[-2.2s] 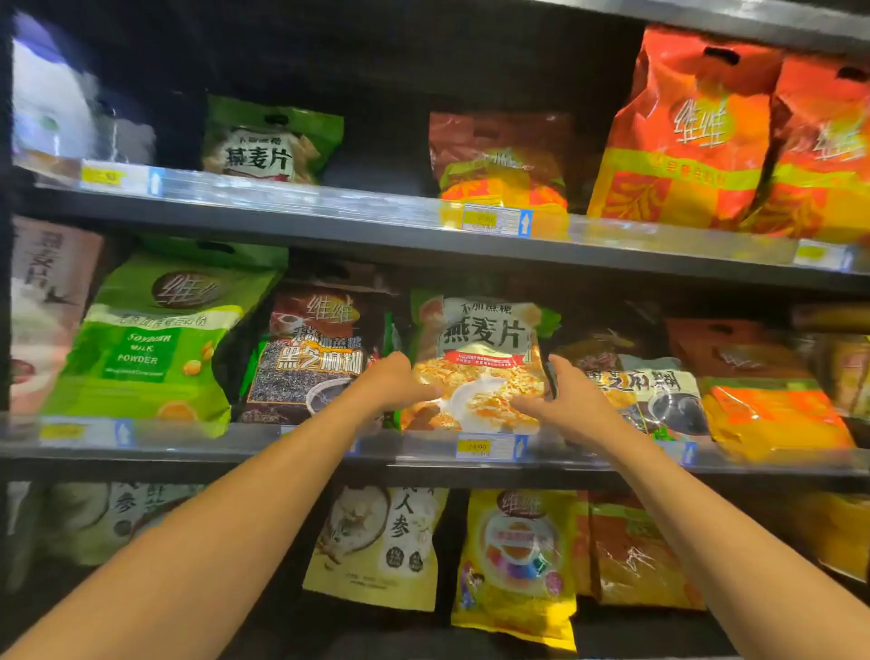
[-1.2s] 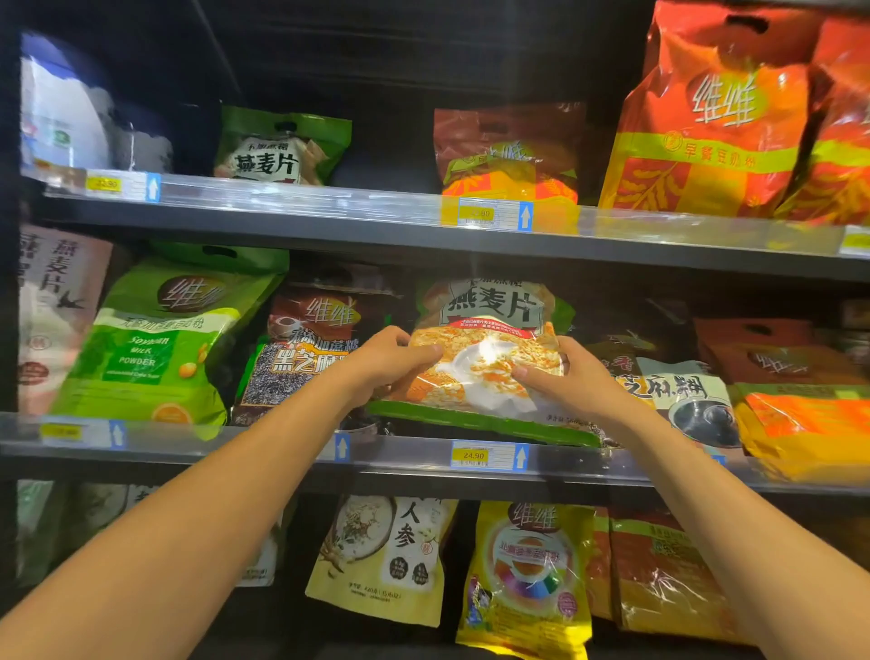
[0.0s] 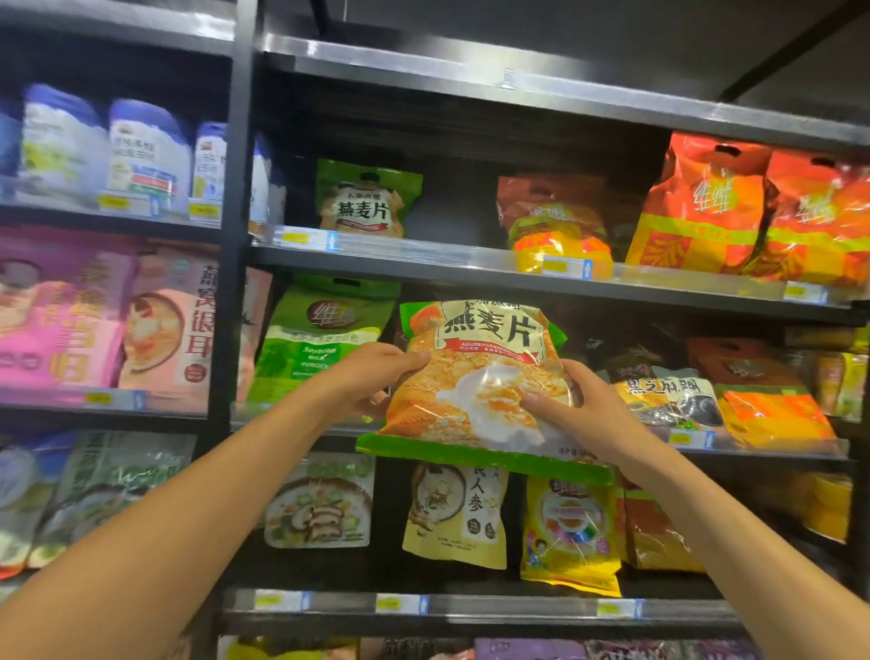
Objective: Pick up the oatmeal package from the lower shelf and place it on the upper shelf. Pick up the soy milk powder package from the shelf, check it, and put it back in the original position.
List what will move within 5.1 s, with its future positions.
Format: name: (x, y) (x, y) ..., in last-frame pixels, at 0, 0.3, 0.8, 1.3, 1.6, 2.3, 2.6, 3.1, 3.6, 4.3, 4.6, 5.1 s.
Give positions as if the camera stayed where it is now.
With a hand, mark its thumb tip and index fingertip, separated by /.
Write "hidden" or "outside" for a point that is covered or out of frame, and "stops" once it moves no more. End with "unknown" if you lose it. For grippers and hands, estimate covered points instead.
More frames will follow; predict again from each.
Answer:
green-edged oatmeal bag: (481, 384) (416, 354) (368, 243) (369, 188) (376, 178) (366, 210) (364, 211) stops
green soy milk powder bag: (321, 333) (321, 333) (321, 333) (321, 333) (321, 333) (321, 333) (321, 333) (321, 333) (321, 333) (321, 333) (321, 333) (326, 350)
left hand: (429, 352)/(419, 379) (357, 314)/(354, 339) (310, 205)/(308, 235) (323, 157)/(317, 185) (333, 146)/(325, 168) (325, 209)/(322, 206) (325, 214)/(316, 212) (331, 196)/(318, 164) (325, 192)/(320, 139) (284, 318)/(269, 268) (286, 336)/(258, 307) (277, 326)/(259, 333)
right hand: (527, 395)/(539, 365) (461, 370)/(479, 331) (407, 247)/(425, 225) (394, 184)/(415, 171) (396, 176)/(408, 175) (374, 234)/(392, 220) (372, 240)/(387, 222) (375, 219)/(400, 173) (394, 203)/(411, 143) (365, 333)/(392, 285) (347, 371)/(381, 332) (335, 387)/(366, 358)

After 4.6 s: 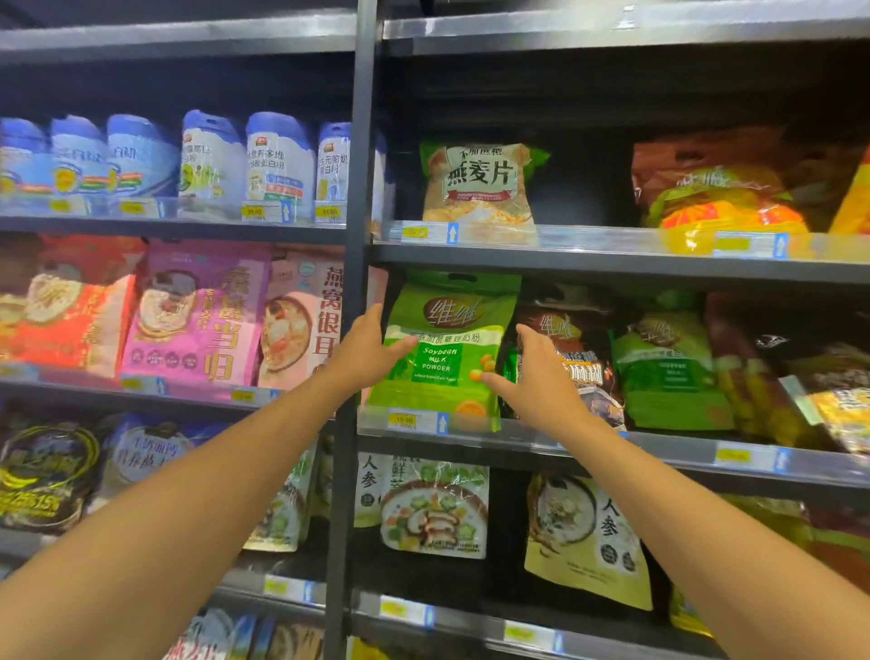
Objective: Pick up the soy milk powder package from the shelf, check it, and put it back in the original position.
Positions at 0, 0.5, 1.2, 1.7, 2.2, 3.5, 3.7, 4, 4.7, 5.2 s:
green soy milk powder bag: (443, 351) (445, 352) (446, 347) (455, 349) (458, 379) outside outside outside (800, 474) (715, 368)
left hand: (413, 338)/(383, 307) (398, 326)/(379, 333) (409, 329)/(395, 345) (411, 318)/(408, 338) (408, 358)/(426, 379) outside outside outside (825, 530)/(782, 484) (703, 366)/(693, 375)
right hand: (480, 376)/(514, 332) (462, 393)/(492, 360) (461, 369)/(486, 323) (499, 343)/(525, 305) (514, 399)/(542, 350) outside outside outside outside (796, 382)/(793, 375)

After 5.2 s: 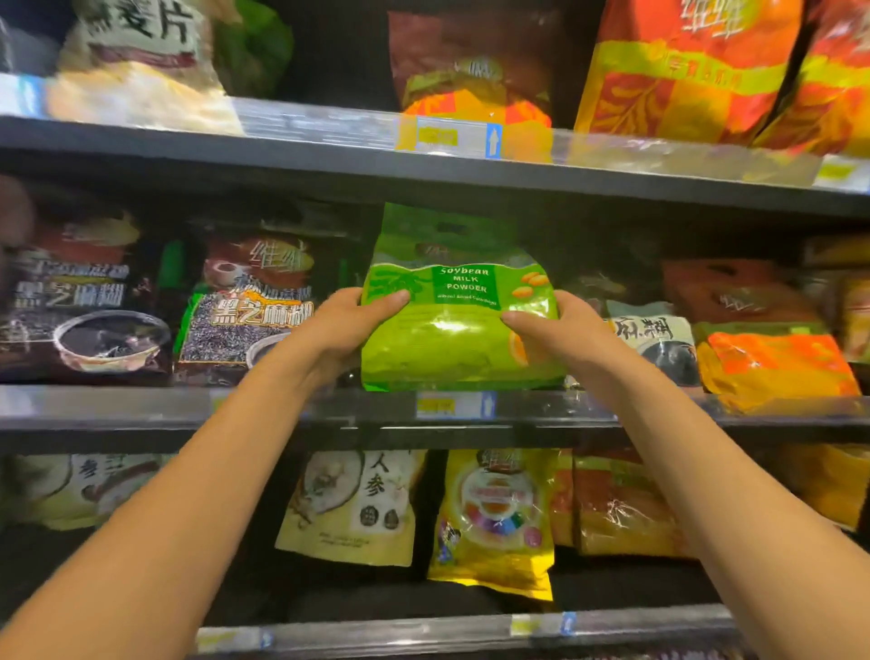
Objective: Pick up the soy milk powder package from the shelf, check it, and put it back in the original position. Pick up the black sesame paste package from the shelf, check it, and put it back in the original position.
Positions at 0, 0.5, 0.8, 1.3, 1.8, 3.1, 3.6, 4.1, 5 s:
left hand: (406, 298)/(409, 311) (420, 348)/(396, 328) (406, 358)/(369, 310) (405, 379)/(376, 344) (411, 368)/(388, 363) (253, 400)/(212, 343) (183, 326)/(150, 304) (221, 318)/(203, 322) (182, 246)/(197, 269)
right hand: (504, 313)/(513, 306) (478, 347)/(496, 325) (481, 376)/(502, 329) (479, 372)/(505, 324) (479, 371)/(503, 339) (391, 377)/(416, 332) (285, 367)/(361, 338) (267, 372)/(336, 359) (263, 300)/(351, 284)

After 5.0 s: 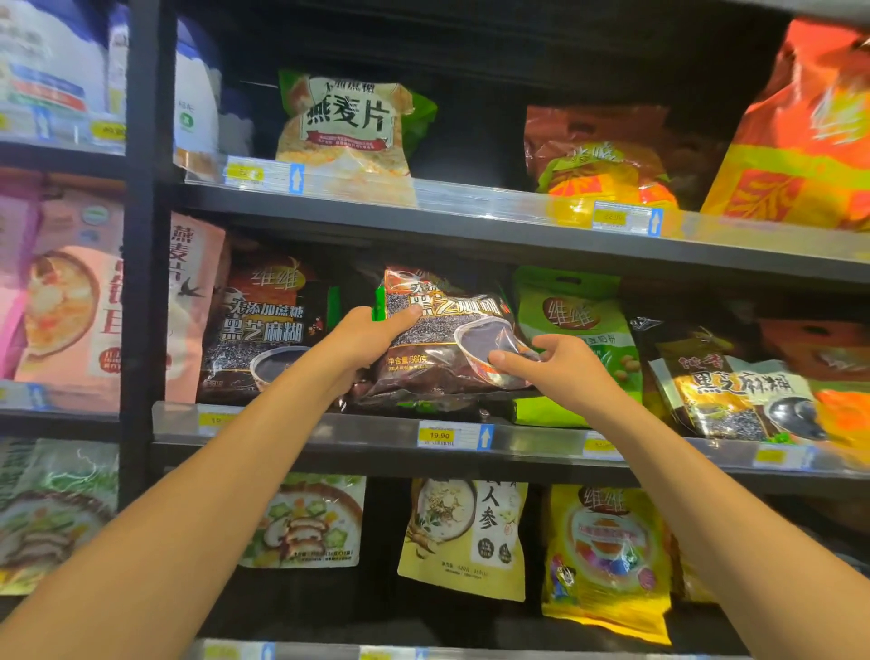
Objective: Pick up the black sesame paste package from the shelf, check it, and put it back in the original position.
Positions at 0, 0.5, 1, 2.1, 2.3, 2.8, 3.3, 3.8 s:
dark red sesame paste bag with green sides: (442, 337) (486, 391) outside outside outside (266, 475) (263, 373) (274, 336)
left hand: (422, 302)/(404, 318) (453, 394)/(446, 395) outside outside outside (197, 500)/(232, 479) (219, 349)/(244, 362) (229, 331)/(229, 318)
right hand: (490, 350)/(528, 336) (560, 478)/(571, 447) outside outside outside (304, 591)/(336, 544) (265, 397)/(320, 377) (297, 338)/(322, 339)

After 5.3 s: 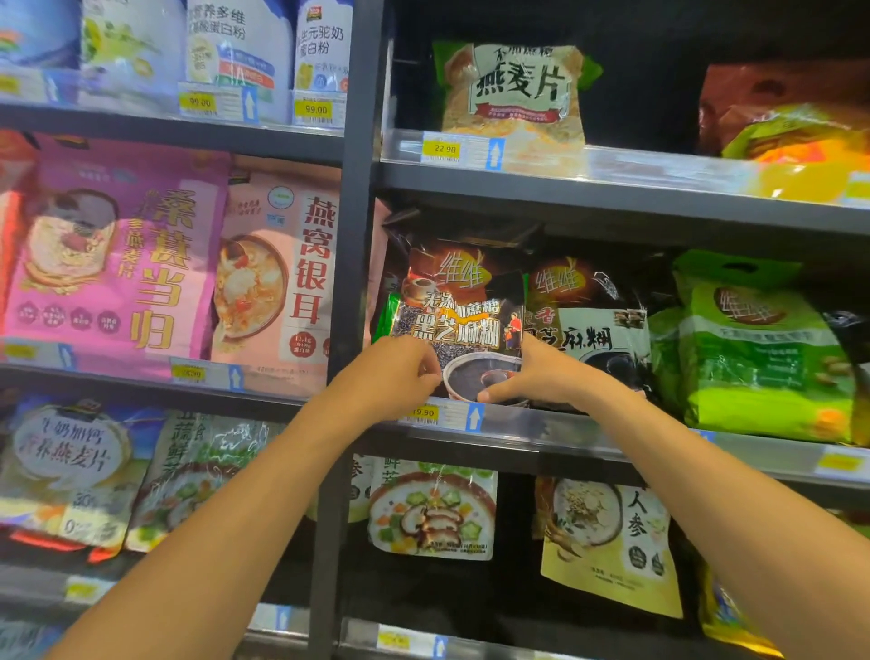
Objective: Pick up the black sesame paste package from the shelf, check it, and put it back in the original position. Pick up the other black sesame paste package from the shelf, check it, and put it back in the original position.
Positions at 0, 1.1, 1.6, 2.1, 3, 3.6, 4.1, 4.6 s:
dark red sesame paste bag with green sides: (453, 313) (447, 315) (425, 312) stops
left hand: (436, 371)/(438, 378) (433, 372)/(427, 385) (556, 413)/(533, 339) outside outside outside outside outside
right hand: (473, 400)/(484, 350) (486, 377)/(517, 358) (605, 386)/(621, 341) outside outside outside outside outside

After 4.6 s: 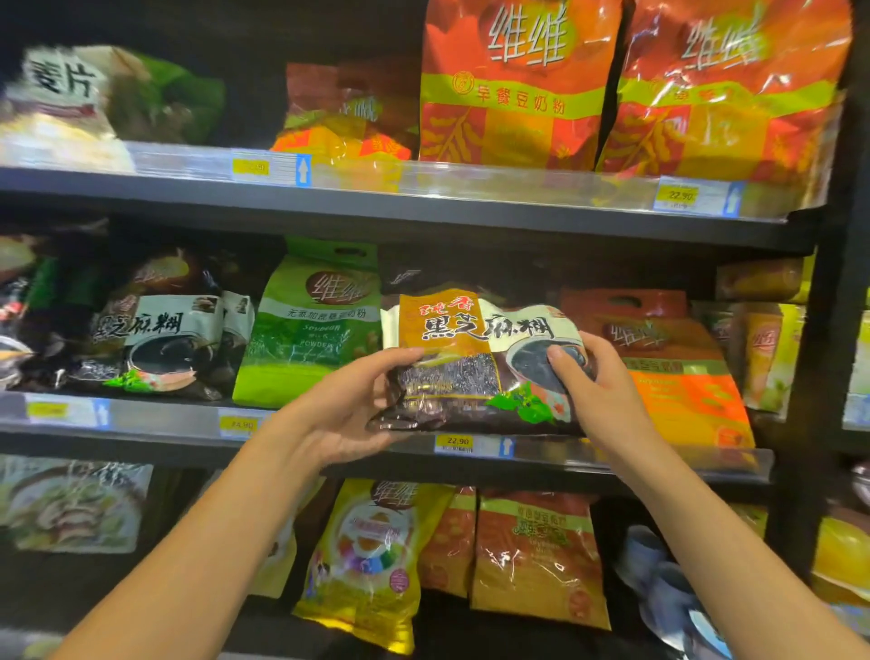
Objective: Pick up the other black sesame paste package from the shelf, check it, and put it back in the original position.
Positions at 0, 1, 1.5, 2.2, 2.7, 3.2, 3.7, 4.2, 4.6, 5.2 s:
brown, cream and gold sesame paste bag: (483, 354) (381, 572) outside outside (2, 442) (109, 332) (169, 322) (163, 325) (184, 323) (180, 320)
left hand: (433, 358)/(440, 372) outside outside outside outside outside (52, 356)/(67, 328) (56, 373)/(52, 384) (80, 370)/(85, 379) (76, 388)/(63, 364)
right hand: (554, 350)/(562, 333) outside/(436, 648) outside outside outside (44, 354)/(87, 349) (127, 358)/(152, 353) (117, 394)/(140, 378) (152, 387)/(188, 376) (131, 394)/(210, 357)

